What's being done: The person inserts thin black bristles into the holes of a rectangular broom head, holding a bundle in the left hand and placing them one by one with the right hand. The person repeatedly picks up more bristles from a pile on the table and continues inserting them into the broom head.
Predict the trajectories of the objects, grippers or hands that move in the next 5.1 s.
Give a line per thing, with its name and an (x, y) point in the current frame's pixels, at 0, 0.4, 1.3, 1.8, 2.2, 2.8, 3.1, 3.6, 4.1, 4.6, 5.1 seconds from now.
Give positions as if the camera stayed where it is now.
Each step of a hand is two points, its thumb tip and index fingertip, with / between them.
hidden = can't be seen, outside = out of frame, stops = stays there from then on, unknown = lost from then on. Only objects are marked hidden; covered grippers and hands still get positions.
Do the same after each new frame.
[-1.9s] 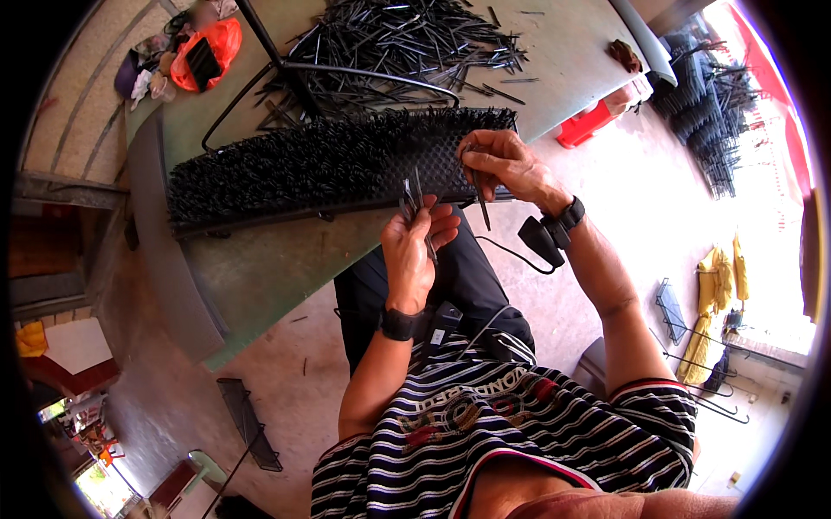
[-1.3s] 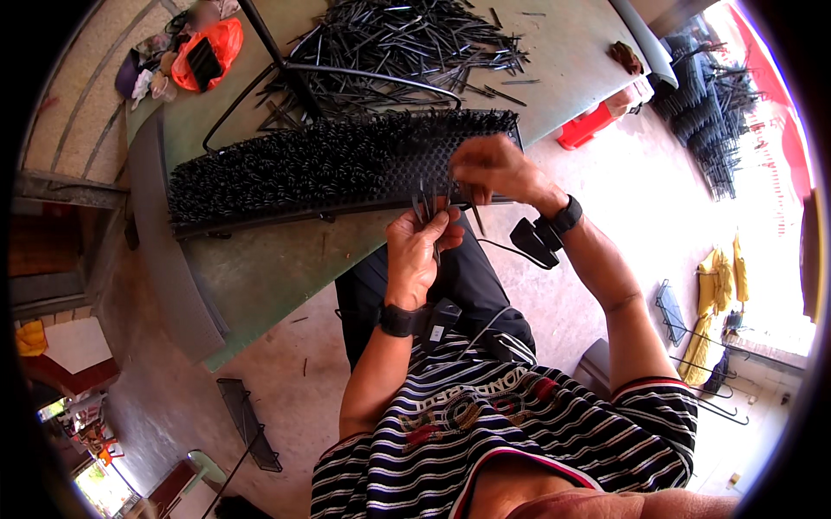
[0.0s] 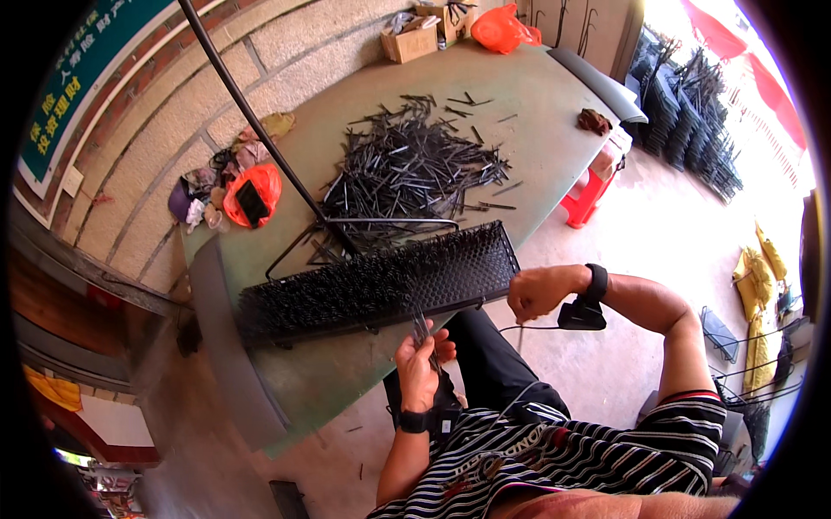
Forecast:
bundle of black bristles: (422, 336) (418, 349) (326, 401) (425, 319) (440, 327) (430, 324) (430, 327) (434, 336) (428, 329) (427, 333) (419, 336)
thin black bristle: (521, 332) (481, 334) (333, 386) (447, 317) (451, 310) (442, 253) (429, 263) hidden hidden hidden hidden
thin black bristle: hidden hidden hidden hidden hidden hidden hidden (443, 304) (425, 263) hidden hidden
thin black bristle: hidden hidden hidden hidden hidden hidden hidden hidden hidden (432, 301) (419, 263)
left hand: (430, 337)/(430, 323) (425, 352)/(427, 340) (329, 400)/(328, 386) (422, 332)/(428, 320) (445, 326)/(449, 315) (431, 325)/(431, 318) (428, 324)/(429, 319) (447, 330)/(449, 321) (429, 331)/(437, 324) (436, 328)/(438, 314) (422, 335)/(422, 321)
right hand: (518, 323)/(525, 321) (494, 320)/(502, 312) (323, 377)/(322, 367) (451, 306)/(451, 305) (451, 286)/(448, 289) (442, 256)/(442, 242) (433, 260)/(432, 256) (443, 258)/(441, 264) (428, 257)/(429, 251) (428, 279)/(431, 279) (422, 263)/(424, 247)

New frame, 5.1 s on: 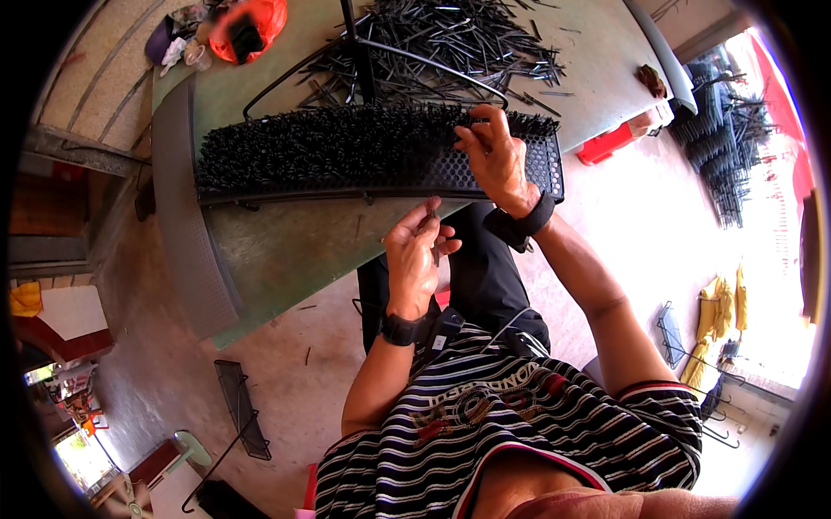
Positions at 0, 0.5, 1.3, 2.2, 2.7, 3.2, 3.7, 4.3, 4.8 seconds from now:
bundle of black bristles: (431, 218) (436, 202) hidden hidden hidden hidden hidden hidden hidden
left hand: (436, 218)/(438, 201) (441, 217)/(427, 192) (457, 221)/(456, 204) (489, 204)/(491, 189) (495, 174)/(495, 164) stops
right hand: (463, 131)/(473, 113) (454, 171)/(456, 163) (532, 122)/(536, 119) (567, 97)/(569, 87) (520, 39)/(537, 18) (464, 6)/outside (467, 15)/(491, 18) (465, 10)/(484, 20) (502, 33)/(515, 37)

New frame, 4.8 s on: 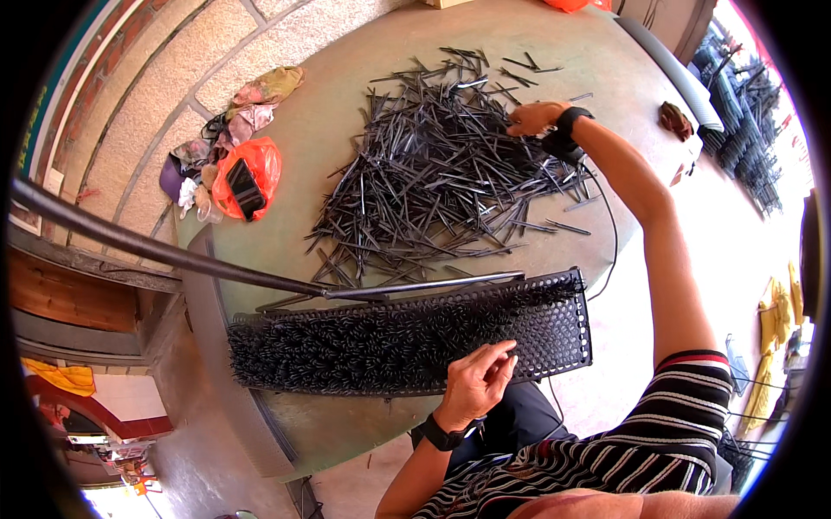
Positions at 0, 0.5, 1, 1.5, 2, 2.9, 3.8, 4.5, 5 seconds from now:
bundle of black bristles: hidden hidden hidden hidden hidden hidden (406, 133) (357, 150) (372, 140)
left hand: (514, 358)/(514, 344) (514, 353)/(514, 340) (514, 352)/(513, 339) (514, 351)/(514, 337) (515, 378)/(516, 369) (431, 112)/(466, 115) (384, 115)/(385, 119) (361, 125)/(347, 131) (395, 119)/(377, 119)
right hand: (509, 131)/(524, 129) (531, 165)/(527, 129) (540, 180)/(535, 143) (537, 174)/(535, 149) (536, 165)/(534, 147) (466, 148)/(455, 124) (469, 151)/(486, 146) (495, 142)/(510, 151) (468, 163)/(461, 92)

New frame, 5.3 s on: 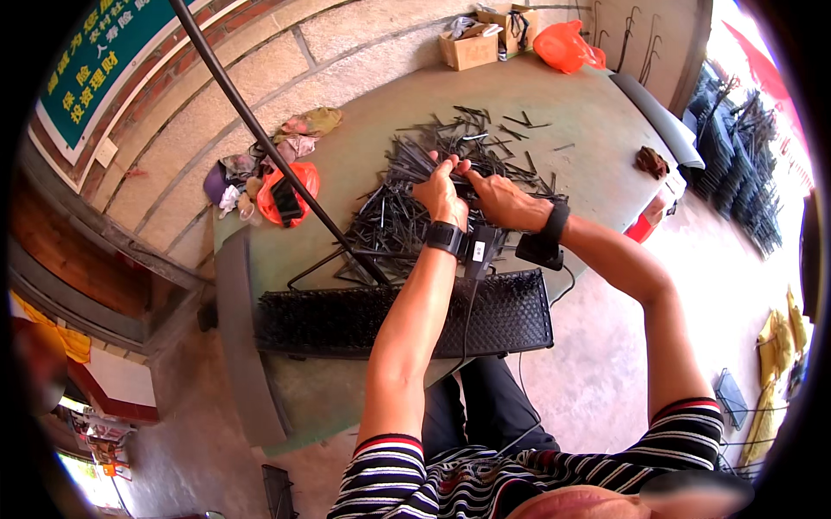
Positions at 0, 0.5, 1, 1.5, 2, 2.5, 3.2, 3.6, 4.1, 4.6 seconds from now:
bundle of black bristles: (428, 169) (360, 317) (343, 387) (338, 388) (336, 388) (343, 417) (372, 410) (369, 418) (373, 422) (360, 416)
left hand: (448, 158)/(435, 155) (388, 313)/(376, 295) (353, 383)/(343, 374) (353, 388)/(331, 378) (350, 384)/(329, 375) (359, 421)/(359, 403) (393, 419)/(390, 404) (392, 429)/(387, 414) (393, 428)/(386, 414) (363, 412)/(364, 399)
right hand: (480, 202)/(474, 184) (472, 413)/(459, 384) (325, 420)/(331, 360) (325, 408)/(331, 379) (323, 411)/(328, 369) (360, 404)/(344, 397) (365, 386)/(371, 375) (357, 406)/(360, 397) (357, 405)/(357, 402) (375, 414)/(361, 411)

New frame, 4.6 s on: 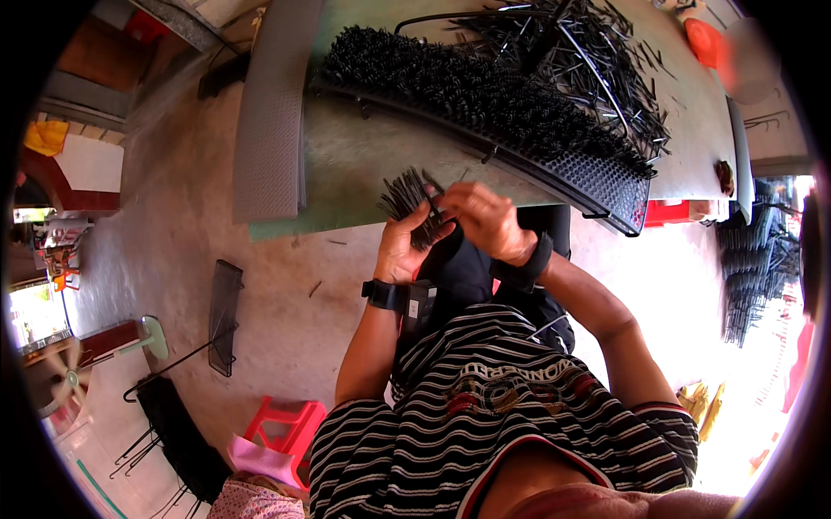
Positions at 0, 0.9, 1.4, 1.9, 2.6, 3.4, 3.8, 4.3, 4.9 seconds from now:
bundle of black bristles: (417, 209) (543, 193) (556, 197) (564, 196) stops
left hand: (428, 205)/(429, 191) (567, 207)/(564, 197) (575, 212)/(571, 201) (584, 208)/(579, 202) (587, 205)/(582, 193) (589, 212)/(586, 207) unknown
right hand: (455, 211)/(448, 199) (590, 186)/(577, 188) (645, 162)/(655, 159) (624, 152)/(630, 152) (644, 184)/(644, 176) (635, 185)/(628, 178) (639, 162)/(648, 155) (604, 191)/(601, 194) (624, 162)/(627, 156)

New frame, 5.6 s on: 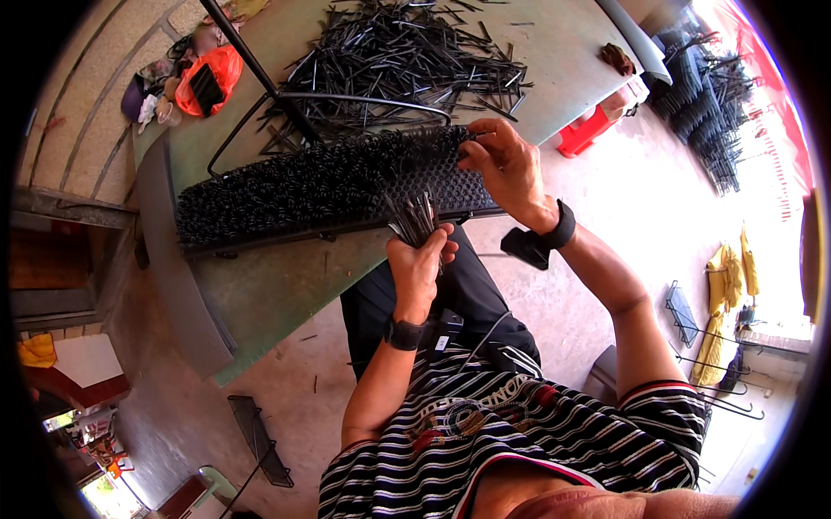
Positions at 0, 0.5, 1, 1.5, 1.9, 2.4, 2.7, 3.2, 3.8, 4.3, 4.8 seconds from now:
bundle of black bristles: (417, 223) (412, 224) (414, 225) (409, 226) (410, 224) (421, 226) (423, 227) (432, 226) (414, 229) (429, 220) (441, 219)
thin black bristle: hidden hidden hidden hidden hidden hidden hidden (465, 209) (510, 194) (478, 216) (474, 209)
left hand: (444, 228)/(442, 221) (439, 226)/(434, 219) (445, 223)/(438, 215) (436, 225)/(429, 221) (437, 220)/(431, 214) (450, 228)/(440, 216) (447, 231)/(441, 223) (463, 227)/(458, 214) (440, 223)/(442, 220) (458, 217)/(452, 206) (473, 221)/(466, 213)
right hand: (471, 145)/(470, 132) (454, 147)/(452, 141) (458, 161)/(457, 153) (446, 149)/(449, 140) (441, 182)/(445, 181) (486, 132)/(494, 122) (471, 143)/(473, 138) (458, 214)/(472, 221) (497, 197)/(497, 192) (486, 218)/(488, 200) (478, 189)/(482, 196)

